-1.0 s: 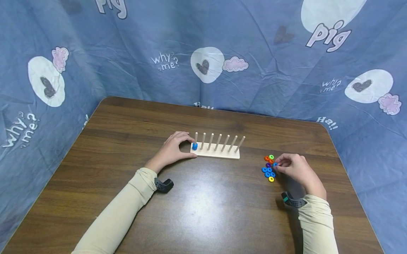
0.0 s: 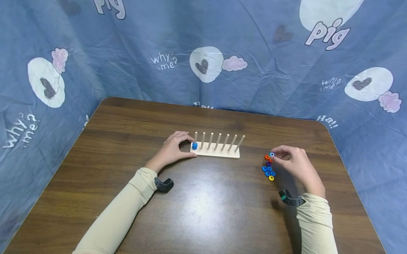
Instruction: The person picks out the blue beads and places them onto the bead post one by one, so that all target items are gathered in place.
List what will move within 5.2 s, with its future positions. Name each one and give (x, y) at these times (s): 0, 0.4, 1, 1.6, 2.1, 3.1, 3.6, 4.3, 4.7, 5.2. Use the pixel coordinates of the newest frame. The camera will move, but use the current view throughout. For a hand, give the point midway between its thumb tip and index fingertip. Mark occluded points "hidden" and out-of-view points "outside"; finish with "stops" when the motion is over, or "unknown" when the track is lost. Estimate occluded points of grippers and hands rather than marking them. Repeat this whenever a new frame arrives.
blue ring bead: (272, 155) (267, 151) (259, 147) (252, 145) (246, 142) (234, 138) (224, 136) (206, 133) (198, 132) (196, 133)
right hand: (265, 156) (260, 153) (251, 148) (244, 146) (238, 144) (227, 139) (216, 137) (198, 134) (191, 133) (189, 133)

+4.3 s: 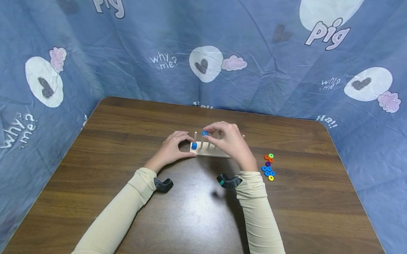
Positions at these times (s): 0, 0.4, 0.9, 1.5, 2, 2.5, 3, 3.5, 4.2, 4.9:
blue ring bead: (205, 133) (197, 132) (196, 133) (196, 133) (194, 143) stops
right hand: (198, 134) (190, 133) (189, 133) (189, 133) (189, 133) (188, 134) (189, 134) (189, 134) (189, 134) (200, 132)

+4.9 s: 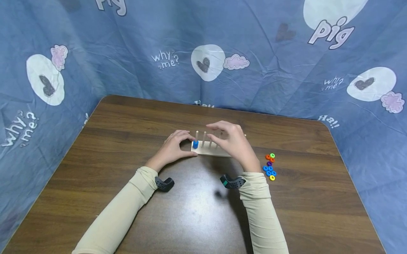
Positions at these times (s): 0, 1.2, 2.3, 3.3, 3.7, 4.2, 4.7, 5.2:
right hand: (201, 132) (230, 135) (250, 144) (258, 164) (259, 168) (258, 166) stops

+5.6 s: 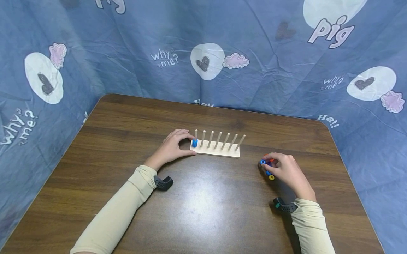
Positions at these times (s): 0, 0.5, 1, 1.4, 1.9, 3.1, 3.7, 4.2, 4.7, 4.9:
blue ring bead: (263, 162) (262, 160) (260, 156) (253, 153) (245, 147) (224, 137) (210, 133) (202, 131) (198, 132) (197, 132)
right hand: (256, 163) (255, 161) (252, 158) (247, 154) (239, 149) (217, 139) (204, 135) (195, 132) (191, 132) (191, 132)

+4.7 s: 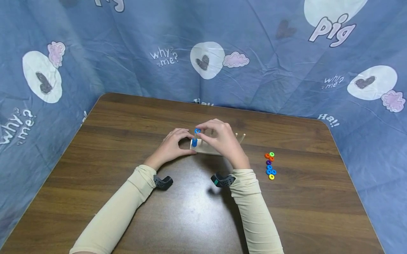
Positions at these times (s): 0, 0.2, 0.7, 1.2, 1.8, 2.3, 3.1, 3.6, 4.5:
blue ring bead: (198, 131) (197, 131) (198, 128) (196, 130) (195, 139) stops
right hand: (191, 131) (191, 131) (190, 129) (190, 129) (190, 130) (190, 130) (190, 131) (190, 131) (200, 128)

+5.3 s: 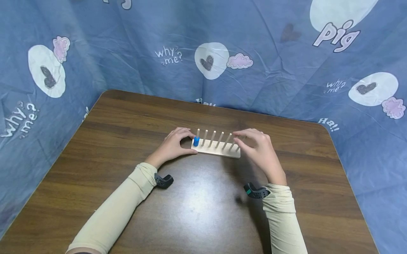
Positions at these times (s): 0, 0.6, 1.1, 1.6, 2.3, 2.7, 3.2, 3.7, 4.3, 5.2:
blue ring bead: (270, 169) (270, 169) (270, 168) (269, 168) (269, 168) (268, 165) (267, 162) (265, 159) (262, 155) (254, 150)
right hand: (228, 137) (252, 144) (261, 165) (263, 169) (263, 169) (261, 166) (259, 162) (257, 160) (254, 156) (246, 152)

